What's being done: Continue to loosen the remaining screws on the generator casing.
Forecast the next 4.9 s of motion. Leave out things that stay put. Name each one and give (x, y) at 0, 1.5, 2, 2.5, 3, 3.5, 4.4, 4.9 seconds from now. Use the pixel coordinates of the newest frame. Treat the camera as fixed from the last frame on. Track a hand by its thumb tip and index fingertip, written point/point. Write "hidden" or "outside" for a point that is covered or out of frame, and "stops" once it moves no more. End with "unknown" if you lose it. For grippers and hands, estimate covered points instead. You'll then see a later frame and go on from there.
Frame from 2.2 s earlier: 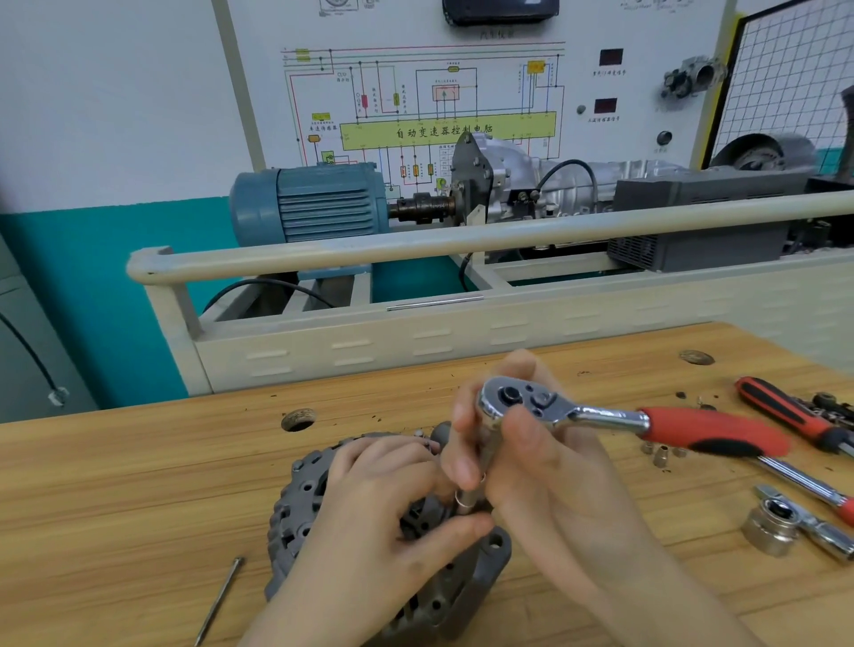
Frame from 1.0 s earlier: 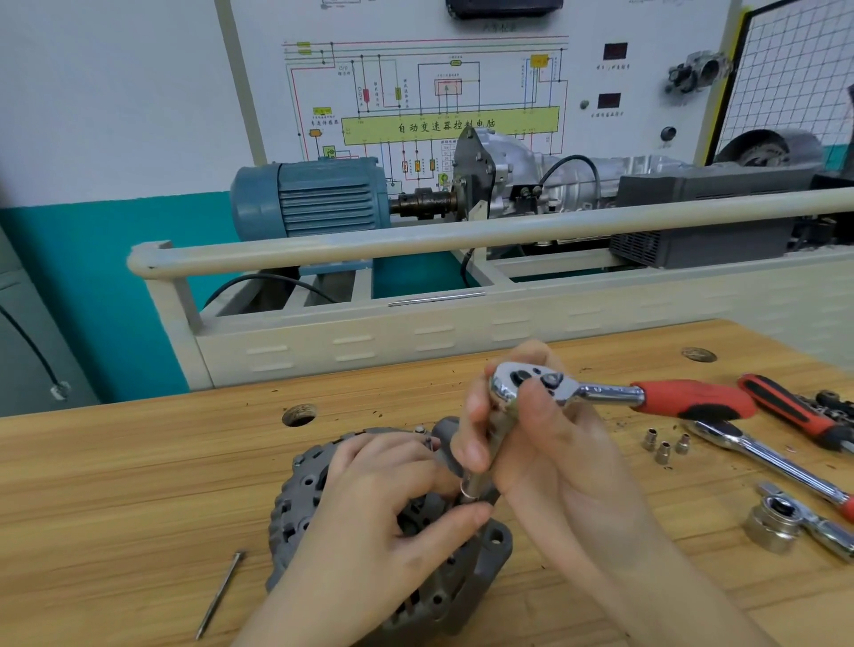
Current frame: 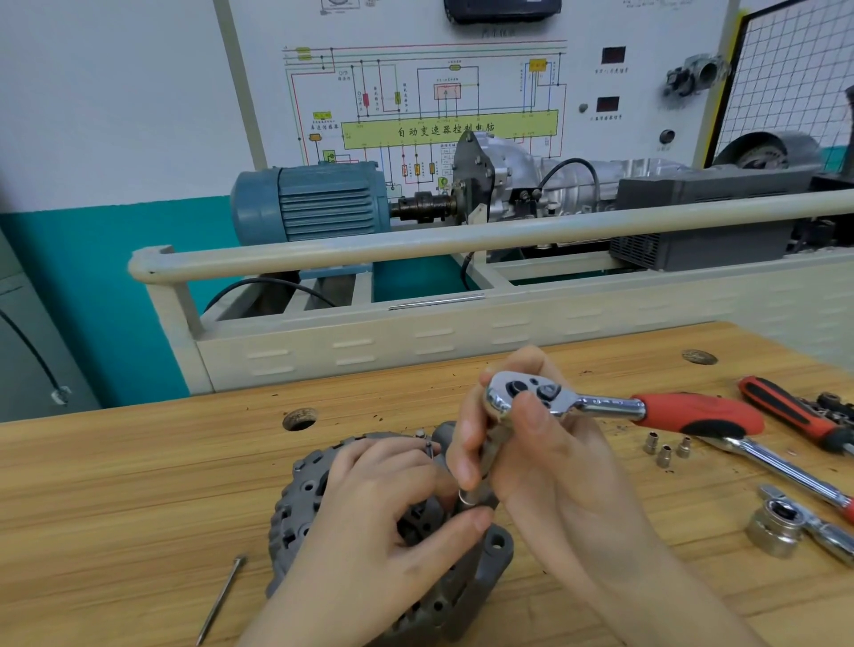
red-handled ratchet wrench with extension socket: (604, 406) (601, 404) (553, 356) (565, 377) (584, 414) (581, 395) (562, 355) (583, 396)
left hand: (498, 529)/(468, 538) (497, 537)/(476, 552) (496, 535)/(468, 519) (492, 534)/(478, 499) (501, 538)/(468, 494) (499, 538)/(474, 506) (499, 534)/(497, 497) (498, 531)/(490, 496)
right hand: (522, 409)/(489, 393) (562, 362)/(461, 352) (535, 357)/(450, 364) (524, 369)/(453, 366) (518, 407)/(469, 374) (516, 401)/(474, 372) (540, 356)/(461, 347) (533, 399)/(477, 364)

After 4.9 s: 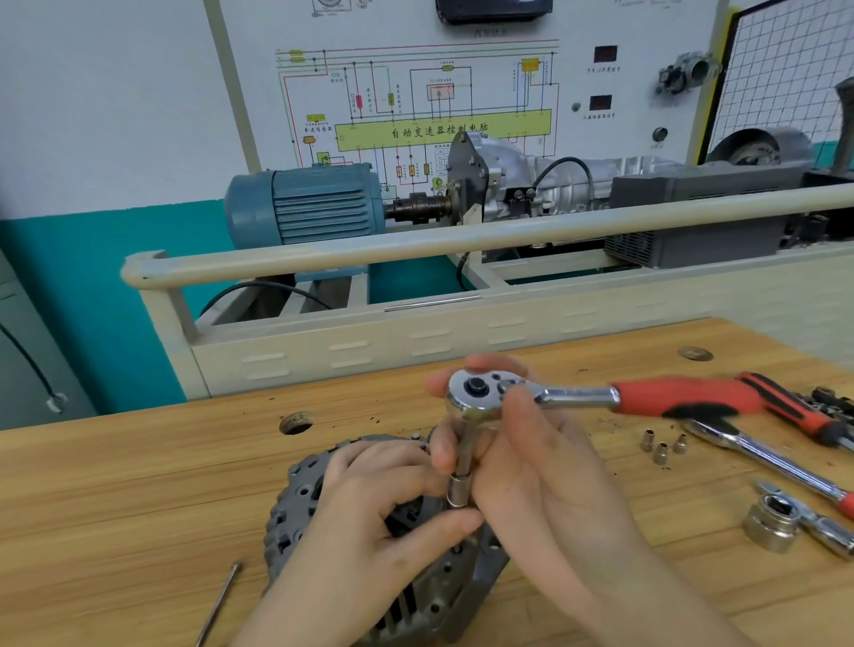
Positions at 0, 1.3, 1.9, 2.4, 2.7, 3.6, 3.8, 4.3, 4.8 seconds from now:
red-handled ratchet wrench with extension socket: (574, 396) (560, 374) (560, 378) (578, 408) (552, 367) (560, 369) (576, 392) (576, 394) (559, 372)
left hand: (492, 533)/(485, 497) (503, 549)/(477, 506) (493, 533)/(465, 517) (508, 545)/(484, 458) (492, 536)/(485, 498) (490, 534)/(481, 503) (492, 537)/(480, 505) (508, 553)/(477, 504) (500, 525)/(477, 512)
right hand: (522, 401)/(467, 366) (520, 375)/(455, 358) (519, 387)/(455, 362) (504, 435)/(463, 382) (517, 367)/(442, 361) (525, 371)/(453, 367) (511, 407)/(457, 379) (518, 408)/(463, 380) (517, 388)/(446, 383)

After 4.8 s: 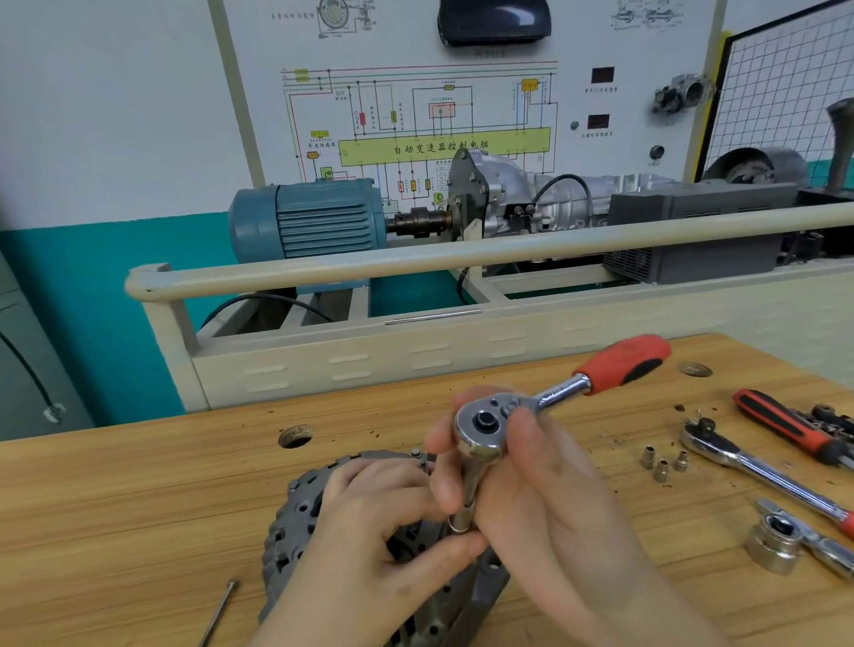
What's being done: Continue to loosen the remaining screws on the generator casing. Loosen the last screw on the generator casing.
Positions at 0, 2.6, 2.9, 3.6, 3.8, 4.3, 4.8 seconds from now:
red-handled ratchet wrench with extension socket: (558, 392) hidden (618, 466) (537, 396) (538, 388) (572, 332) (587, 332)
gray metal generator: (396, 551) hidden (392, 588) stops
long steel screw: hidden hidden hidden (463, 554) (463, 554) (463, 554) (448, 497)

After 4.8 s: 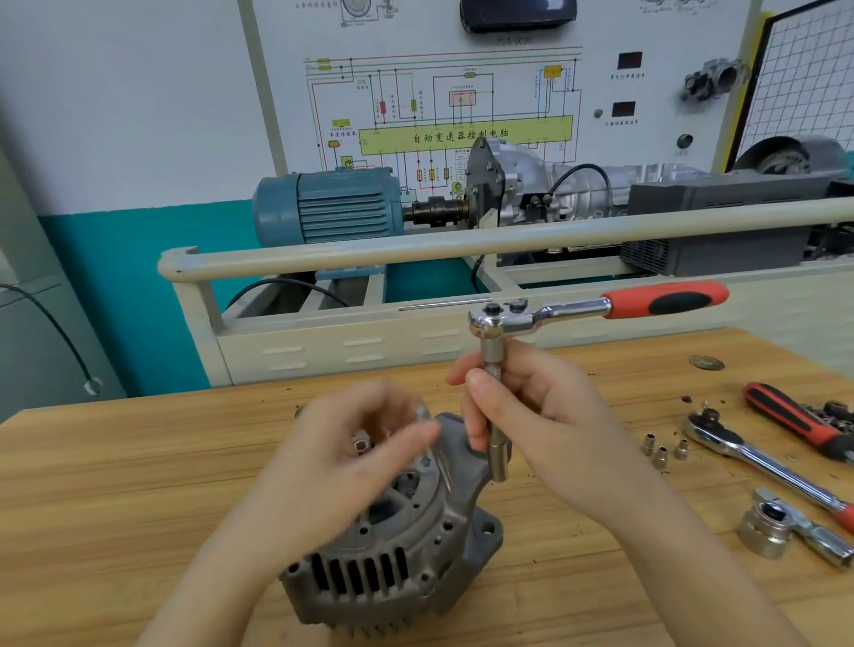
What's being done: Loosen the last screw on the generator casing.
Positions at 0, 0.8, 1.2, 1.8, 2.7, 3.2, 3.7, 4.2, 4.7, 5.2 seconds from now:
red-handled ratchet wrench with extension socket: (570, 310) (556, 328) (563, 323) (584, 321) (611, 372) (526, 409) (520, 400) (526, 412) (452, 401) (466, 407)
gray metal generator: (394, 531) (394, 531) (394, 531) (378, 530) (363, 567) (363, 564) stops
long steel screw: (435, 451) (207, 548) (192, 582) (195, 580) (201, 575) stops
left hand: (456, 419)/(441, 429) (228, 530)/(213, 542) (232, 531)/(207, 545) (340, 420)/(363, 427) (407, 602)/(320, 478) (416, 599)/(315, 481) (321, 553)/(314, 484) (475, 441)/(481, 417) (465, 448)/(474, 432) (463, 460)/(481, 475)
right hand: (456, 378)/(436, 391) (435, 406)/(415, 421) (444, 396)/(425, 409) (454, 380)/(443, 392) (440, 399)/(428, 420) (398, 445)/(387, 482) (397, 453)/(387, 482) (401, 499)/(386, 504) (409, 408)/(411, 409) (405, 425)/(419, 416)

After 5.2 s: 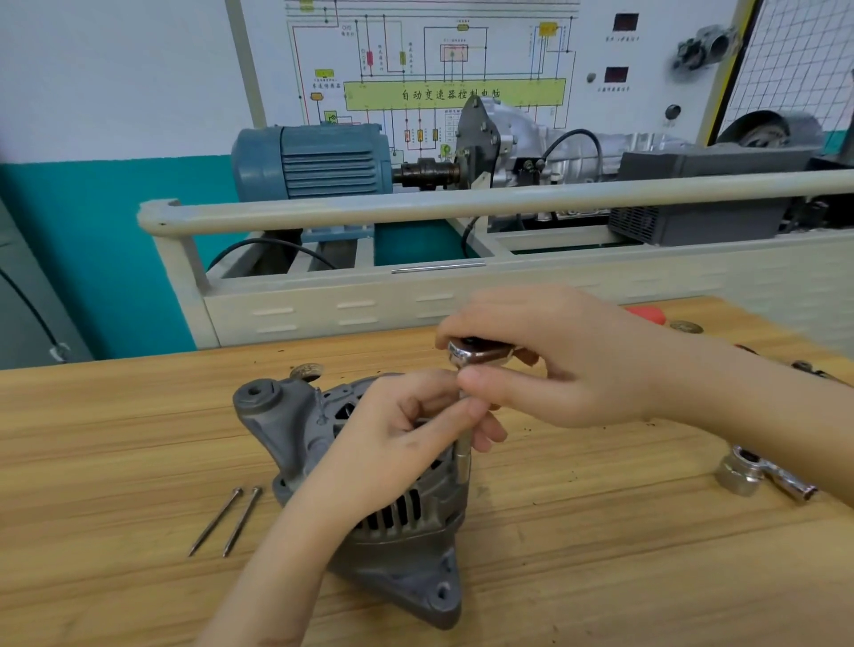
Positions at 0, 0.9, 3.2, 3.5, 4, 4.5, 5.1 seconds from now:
red-handled ratchet wrench with extension socket: (496, 350) (484, 335) (454, 343) (446, 315) (509, 329) (505, 319) (498, 321)
left hand: (492, 400)/(508, 415) (484, 424)/(497, 440) (479, 434)/(485, 438) (473, 427)/(472, 435) (476, 431)/(474, 445) (474, 440)/(495, 430) (477, 448)/(481, 438)
right hand: (443, 363)/(445, 360) (447, 377)/(412, 353) (427, 393)/(385, 339) (453, 389)/(453, 413) (452, 386)/(411, 340) (501, 311)/(432, 330) (497, 311)/(450, 331)

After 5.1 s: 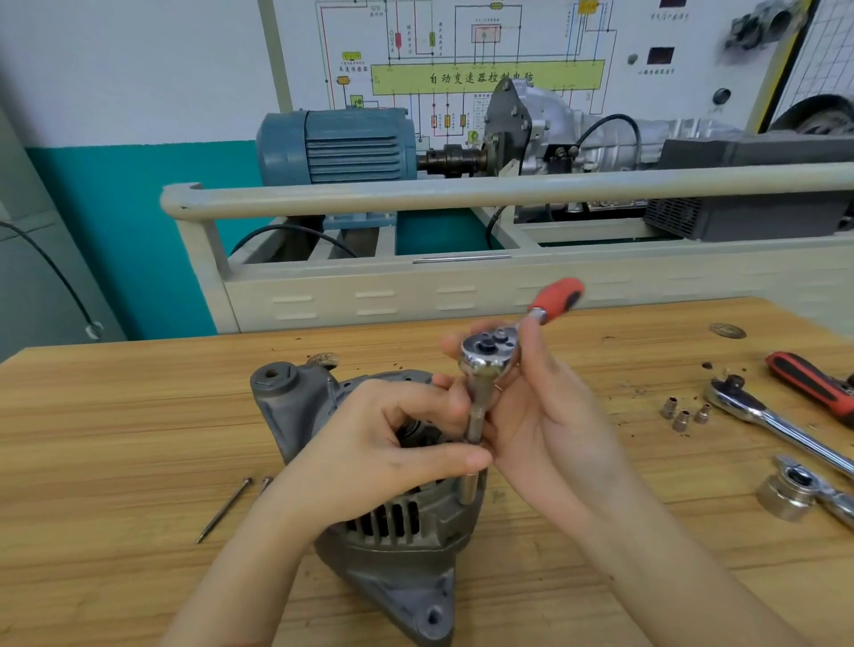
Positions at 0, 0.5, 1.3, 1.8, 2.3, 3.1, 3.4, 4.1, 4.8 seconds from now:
red-handled ratchet wrench with extension socket: (526, 321) (524, 317) (554, 337) (562, 338) (552, 332) (554, 333) (506, 312) (566, 342) (537, 317)
left hand: (497, 462)/(501, 450) (509, 468)/(490, 465) (503, 467)/(484, 479) (503, 465)/(490, 470) (500, 461)/(512, 443) (504, 476)/(473, 456) (491, 463)/(502, 457) (507, 475)/(466, 449) (497, 465)/(513, 455)
right hand: (526, 310)/(471, 332) (525, 309)/(468, 331) (521, 315)/(461, 329) (526, 328)/(475, 332) (517, 318)/(471, 328) (514, 353)/(482, 340) (524, 319)/(451, 322) (513, 357)/(487, 339) (532, 319)/(471, 324)

